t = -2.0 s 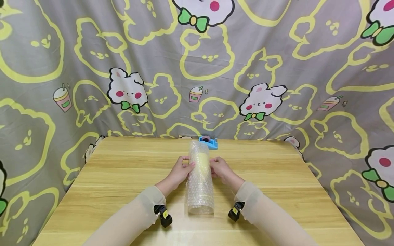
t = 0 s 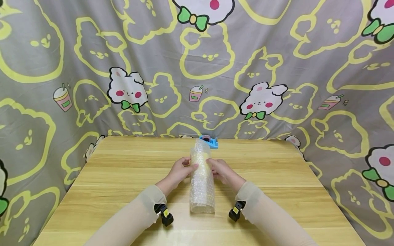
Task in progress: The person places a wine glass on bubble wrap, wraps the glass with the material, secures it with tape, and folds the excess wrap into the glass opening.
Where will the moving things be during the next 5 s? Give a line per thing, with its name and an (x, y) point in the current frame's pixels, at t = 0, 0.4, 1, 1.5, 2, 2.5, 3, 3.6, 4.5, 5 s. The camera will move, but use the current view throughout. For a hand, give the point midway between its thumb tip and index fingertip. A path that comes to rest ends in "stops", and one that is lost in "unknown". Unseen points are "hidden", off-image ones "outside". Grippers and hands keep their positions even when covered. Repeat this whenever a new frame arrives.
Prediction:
right hand: (206, 164) (208, 164) (209, 163) (203, 163) (203, 164) (204, 164) (210, 158) (215, 141) stops

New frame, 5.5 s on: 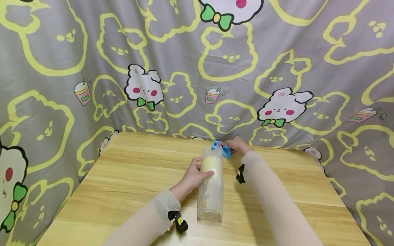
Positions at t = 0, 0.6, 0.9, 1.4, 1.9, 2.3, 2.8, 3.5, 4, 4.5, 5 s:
strip of clear tape: hidden hidden hidden (235, 150) (236, 152) (236, 152) (237, 154) (239, 150) (234, 148) (225, 152) (219, 155)
right hand: (229, 146) (236, 146) (237, 147) (237, 149) (237, 152) (236, 152) (238, 154) (240, 150) (236, 149) (228, 153) (220, 157)

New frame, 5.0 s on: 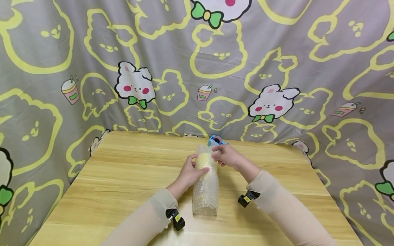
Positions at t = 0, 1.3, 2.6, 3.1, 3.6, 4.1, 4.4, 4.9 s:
strip of clear tape: (212, 151) (208, 159) (207, 162) (206, 162) hidden hidden hidden hidden
right hand: (212, 154) (211, 160) (214, 163) stops

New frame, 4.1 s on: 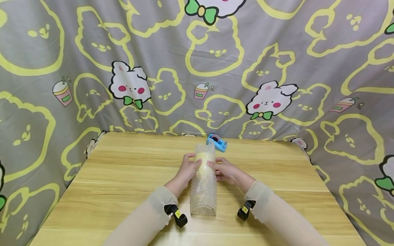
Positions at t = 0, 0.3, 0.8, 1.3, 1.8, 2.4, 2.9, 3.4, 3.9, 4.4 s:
bubble-wrapped yellow wine glass: (204, 179) (204, 179) (203, 180) (204, 176) (207, 166) (208, 160) stops
left hand: (198, 158) (199, 158) (197, 159) (198, 157) (199, 149) (199, 145) (201, 147) (203, 147) (206, 143) (205, 143)
right hand: (211, 162) (212, 163) (210, 164) (211, 160) (214, 151) (216, 147) (217, 150) (217, 151) (215, 152) (219, 139)

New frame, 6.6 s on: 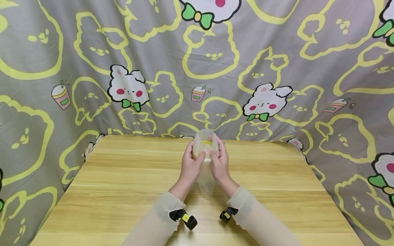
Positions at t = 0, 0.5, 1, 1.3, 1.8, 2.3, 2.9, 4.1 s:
left hand: (202, 146) (202, 144) (202, 144) (202, 144) (203, 145) (205, 146) (207, 149) (208, 159)

